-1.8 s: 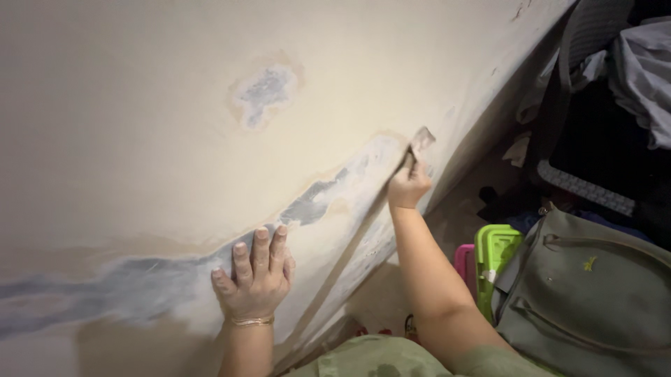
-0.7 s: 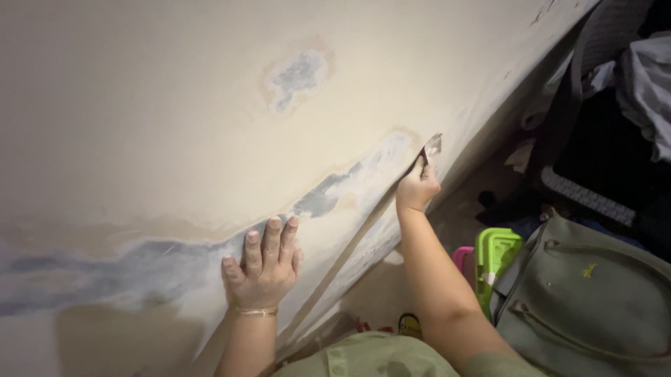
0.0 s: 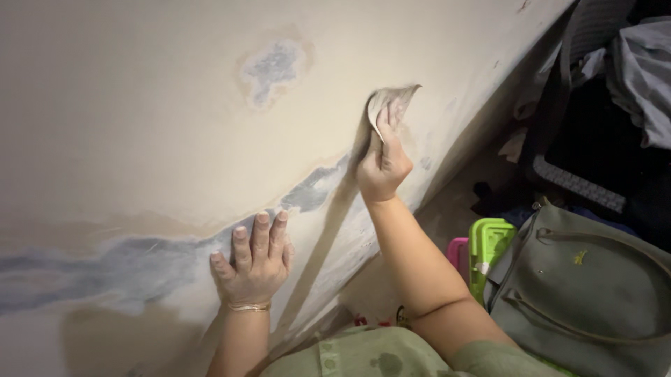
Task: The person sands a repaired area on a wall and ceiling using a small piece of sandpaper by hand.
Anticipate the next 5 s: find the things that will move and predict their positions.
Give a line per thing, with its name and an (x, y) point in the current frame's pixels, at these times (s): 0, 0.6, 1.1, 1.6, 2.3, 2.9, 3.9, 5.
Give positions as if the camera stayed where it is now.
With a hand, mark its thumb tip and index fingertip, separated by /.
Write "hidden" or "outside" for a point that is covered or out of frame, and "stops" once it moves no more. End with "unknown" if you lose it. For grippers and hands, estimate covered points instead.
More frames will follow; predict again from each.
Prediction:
small maroon sandpaper sheet: (389, 106) (409, 124) (414, 131) (405, 140) (417, 127) (393, 114) (383, 104) (407, 120)
right hand: (381, 137)/(380, 125) (399, 140)/(400, 125) (403, 145)/(408, 131) (395, 150)/(396, 140) (404, 146)/(406, 135) (382, 145)/(383, 134) (374, 137)/(372, 126) (398, 138)/(396, 127)

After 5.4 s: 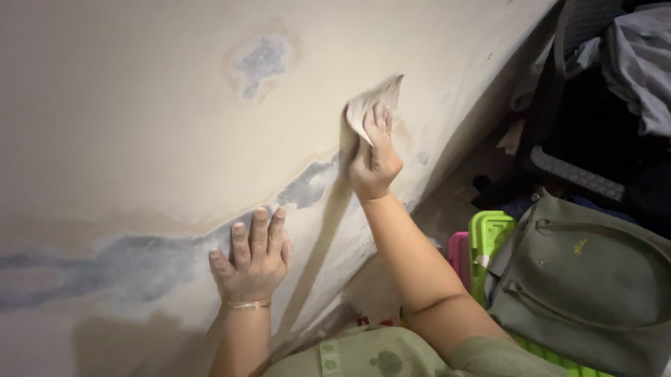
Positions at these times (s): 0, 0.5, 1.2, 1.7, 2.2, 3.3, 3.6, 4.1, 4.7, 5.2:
small maroon sandpaper sheet: (372, 105) (387, 106) (419, 126) (418, 117) (420, 125) (408, 106) (417, 112) (424, 119) (426, 115) (415, 109)
right hand: (371, 136)/(367, 123) (378, 133)/(377, 125) (410, 137)/(411, 126) (410, 129)/(410, 117) (410, 135)/(412, 123) (395, 127)/(397, 113) (406, 128)/(404, 116) (410, 129)/(411, 123) (413, 126)/(415, 116) (401, 131)/(406, 115)

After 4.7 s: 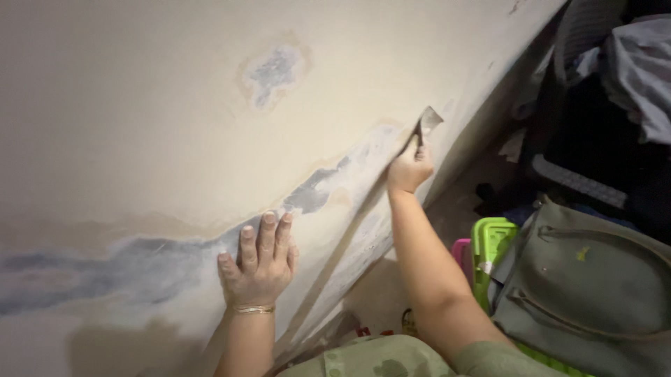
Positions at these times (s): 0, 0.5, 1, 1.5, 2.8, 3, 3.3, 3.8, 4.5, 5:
small maroon sandpaper sheet: (429, 121) (418, 116) (418, 112) (400, 114) (407, 229) (410, 234) (400, 218) (426, 188) (366, 118) (375, 118)
left hand: (287, 238)/(286, 210) (288, 240)/(287, 213) (288, 237)/(289, 211) (286, 239)/(286, 212) (387, 233)/(366, 196) (398, 224)/(394, 211) (373, 213)/(374, 210) (314, 258)/(304, 237) (293, 251)/(281, 218) (292, 245)/(284, 215)
right hand: (416, 133)/(418, 123) (404, 137)/(410, 122) (407, 131)/(411, 119) (396, 139)/(397, 124) (424, 211)/(415, 205) (436, 210)/(424, 206) (448, 231)/(410, 210) (440, 190)/(431, 177) (356, 155)/(355, 132) (368, 147)/(363, 134)

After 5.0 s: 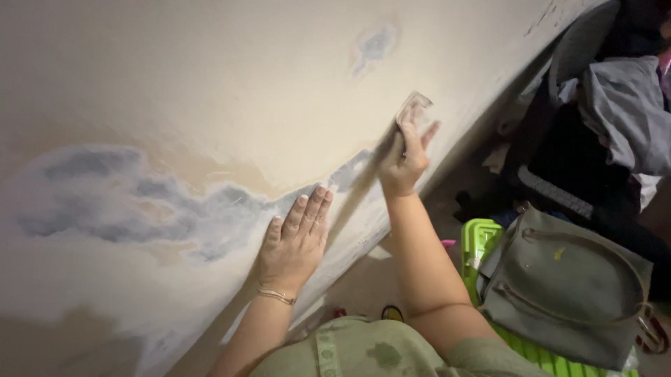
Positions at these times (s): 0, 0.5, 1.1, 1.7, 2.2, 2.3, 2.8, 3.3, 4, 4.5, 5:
small maroon sandpaper sheet: (413, 109) (424, 115) (435, 134) (435, 117) (436, 110) (424, 96) (419, 100) (427, 102) (439, 139) (436, 143) (439, 138)
right hand: (402, 135)/(400, 123) (412, 134)/(412, 121) (424, 135)/(427, 122) (424, 128)/(428, 114) (425, 125)/(432, 110) (413, 129)/(415, 113) (409, 130)/(409, 116) (418, 130)/(420, 114) (435, 139)/(434, 131) (431, 142)/(432, 134) (433, 137)/(433, 128)

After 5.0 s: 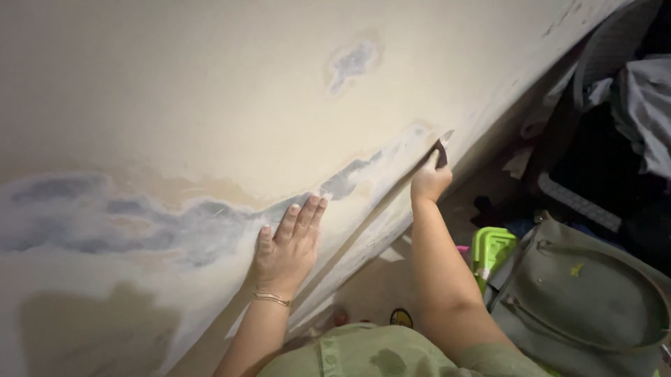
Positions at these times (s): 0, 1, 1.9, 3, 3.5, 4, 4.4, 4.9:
small maroon sandpaper sheet: (442, 148) (430, 195) (383, 238) (425, 144) (448, 124) (422, 141) (433, 133) (413, 147)
left hand: (316, 224)/(322, 197) (321, 229)/(325, 200) (363, 240)/(367, 232) (333, 251)/(339, 229) (315, 222)/(328, 194) stops
right hand: (436, 147)/(438, 138) (432, 190)/(430, 190) (426, 230)/(398, 229) (418, 157)/(422, 147) (435, 135)/(438, 122) (414, 151)/(422, 138) (430, 139)/(431, 128) (403, 163)/(414, 146)

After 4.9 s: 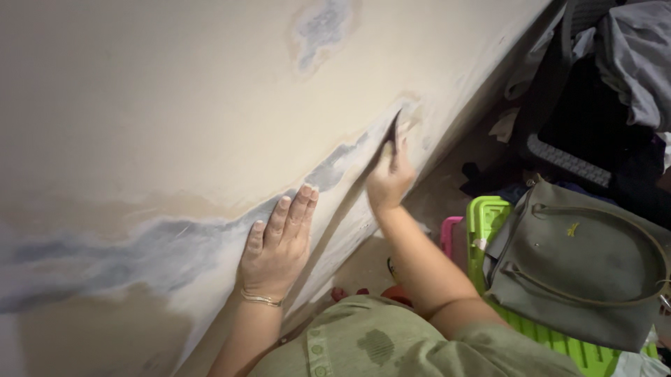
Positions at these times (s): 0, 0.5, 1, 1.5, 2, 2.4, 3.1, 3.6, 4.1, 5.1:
small maroon sandpaper sheet: (398, 127) (396, 132) (401, 128) (398, 137) (405, 123) (403, 133) (446, 82) (443, 87) stops
right hand: (390, 145)/(399, 125) (396, 135)/(401, 114) (393, 140)/(398, 124) (389, 146)/(395, 126) (394, 135)/(398, 124) (397, 143)/(404, 127) (434, 94)/(431, 84) (433, 96)/(432, 90) (428, 99)/(420, 98) (426, 98)/(426, 92)

